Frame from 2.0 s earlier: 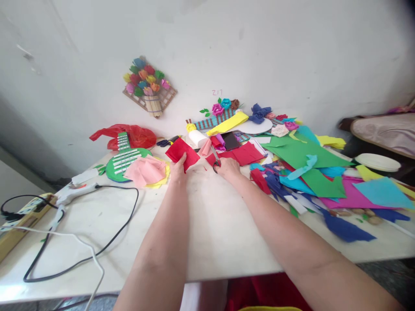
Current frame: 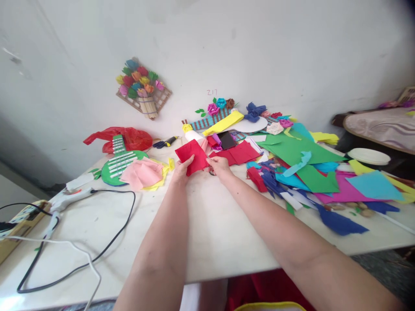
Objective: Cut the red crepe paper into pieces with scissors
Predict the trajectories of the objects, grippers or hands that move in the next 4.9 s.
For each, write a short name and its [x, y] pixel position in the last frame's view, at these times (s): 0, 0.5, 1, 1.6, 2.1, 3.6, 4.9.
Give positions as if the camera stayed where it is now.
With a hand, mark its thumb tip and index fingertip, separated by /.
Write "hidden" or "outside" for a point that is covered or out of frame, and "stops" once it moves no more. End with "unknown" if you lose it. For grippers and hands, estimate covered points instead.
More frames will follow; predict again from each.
red crepe paper piece: [193, 156] [195, 153] [199, 154] [201, 156] [202, 158] [155, 163] [157, 169]
red crepe paper rectangle: hidden hidden hidden hidden hidden [209, 164] [201, 155]
left hand: [195, 157]/[192, 154] [191, 156]/[190, 155] [191, 154]/[192, 156] [192, 156]/[186, 149] [194, 157]/[193, 157] [149, 164]/[141, 163] [196, 155]/[194, 153]
right hand: [206, 159]/[207, 163] [208, 156]/[212, 161] [209, 156]/[216, 163] [208, 156]/[218, 162] [214, 152]/[220, 162] [214, 156]/[219, 164] [211, 156]/[215, 160]

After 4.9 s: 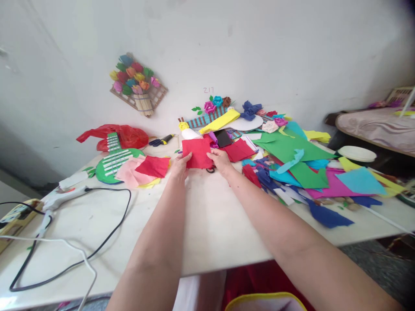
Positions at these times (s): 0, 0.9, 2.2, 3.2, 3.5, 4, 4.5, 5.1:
scissors with dark red handles: [210, 170] [202, 159] [217, 169] stops
red crepe paper rectangle: [197, 153] [184, 151] [201, 157] [202, 158] [204, 159] [203, 160] [206, 160] [194, 153]
left hand: [193, 152]/[190, 151] [181, 151]/[179, 150] [195, 154]/[196, 153] [197, 159]/[198, 156] [193, 156]/[194, 155] [195, 157]/[196, 155] [190, 152]/[196, 154] [189, 154]/[189, 152]
right hand: [207, 153]/[211, 157] [199, 164]/[203, 167] [205, 155]/[209, 156] [211, 152]/[211, 153] [211, 153]/[213, 154] [211, 151]/[213, 155] [213, 151]/[214, 155] [217, 156]/[214, 157]

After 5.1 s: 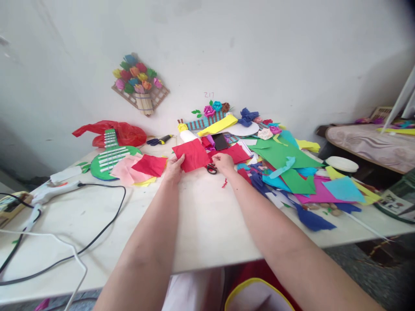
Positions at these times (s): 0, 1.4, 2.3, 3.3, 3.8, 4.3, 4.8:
scissors with dark red handles: [211, 168] [198, 161] [227, 150] [231, 158] stops
red crepe paper rectangle: [191, 155] [171, 153] [182, 154] [176, 154] [176, 154] [176, 154] [179, 156]
red crepe paper strip: hidden [210, 160] [210, 160] [209, 157] [209, 149] [208, 158] [220, 143]
left hand: [186, 155]/[187, 153] [168, 153]/[166, 152] [179, 153]/[177, 150] [172, 153]/[171, 151] stops
right hand: [213, 159]/[211, 159] [204, 168]/[201, 164] [222, 159]/[221, 155] [207, 161]/[204, 160] [215, 149]/[215, 147] [216, 147]/[219, 148] [209, 153]/[206, 153]

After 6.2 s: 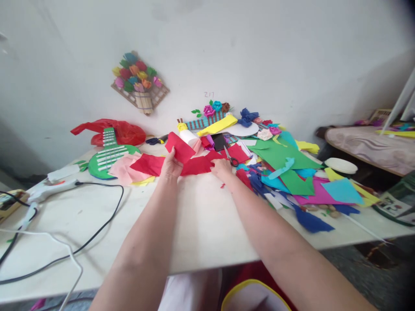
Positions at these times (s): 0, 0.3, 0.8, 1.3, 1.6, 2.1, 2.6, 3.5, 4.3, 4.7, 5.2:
red crepe paper rectangle: [180, 148] [187, 157] [187, 159] [187, 159] [187, 158] [187, 158] [187, 158] [186, 157] [188, 155] [192, 156] [190, 162]
red crepe paper strip: [201, 164] [206, 163] [206, 163] [206, 163] [206, 163] [210, 159] [209, 160] [208, 161] [207, 163] [218, 160] [218, 160]
left hand: [173, 149]/[172, 144] [183, 155]/[184, 151] [184, 155]/[184, 151] [183, 156]/[184, 152] [183, 156]/[183, 152] [183, 156]/[184, 151] [183, 156]/[184, 152] [183, 156]/[184, 152] [183, 154]/[184, 150] [186, 154]/[189, 150] [182, 160]/[177, 163]
right hand: [212, 168]/[211, 164] [216, 166]/[214, 163] [219, 165]/[218, 163] [218, 164]/[219, 163] [220, 158]/[221, 159] [229, 153]/[228, 155] unknown

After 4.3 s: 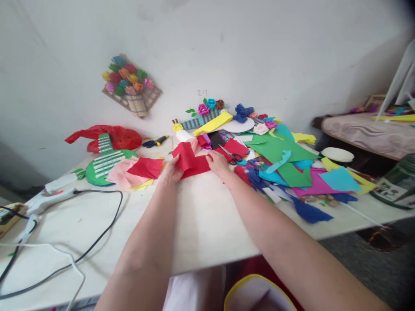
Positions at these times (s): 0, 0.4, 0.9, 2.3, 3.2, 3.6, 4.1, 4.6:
red crepe paper rectangle: [185, 155] [188, 157] [187, 163] [186, 169] stops
red crepe paper strip: [205, 162] [215, 159] stops
left hand: [180, 155]/[181, 151] [182, 154]/[185, 151] [180, 161]/[174, 165] unknown
right hand: [208, 157]/[207, 153] [200, 159]/[200, 154] [199, 164]/[195, 162] [196, 170]/[192, 167] stops

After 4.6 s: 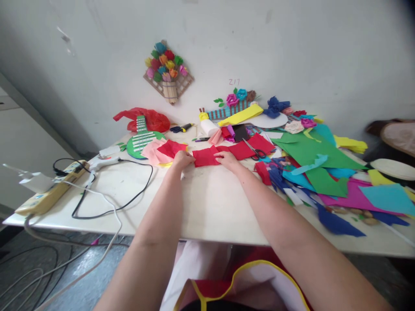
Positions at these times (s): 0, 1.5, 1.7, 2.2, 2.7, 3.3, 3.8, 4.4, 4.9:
right hand: [216, 159]/[213, 156] [216, 160]/[213, 156] [217, 157]/[213, 155] [217, 158]/[214, 154] [217, 158]/[213, 154] [216, 159]/[215, 154] [217, 160]/[214, 156] [204, 168]/[201, 160] unknown

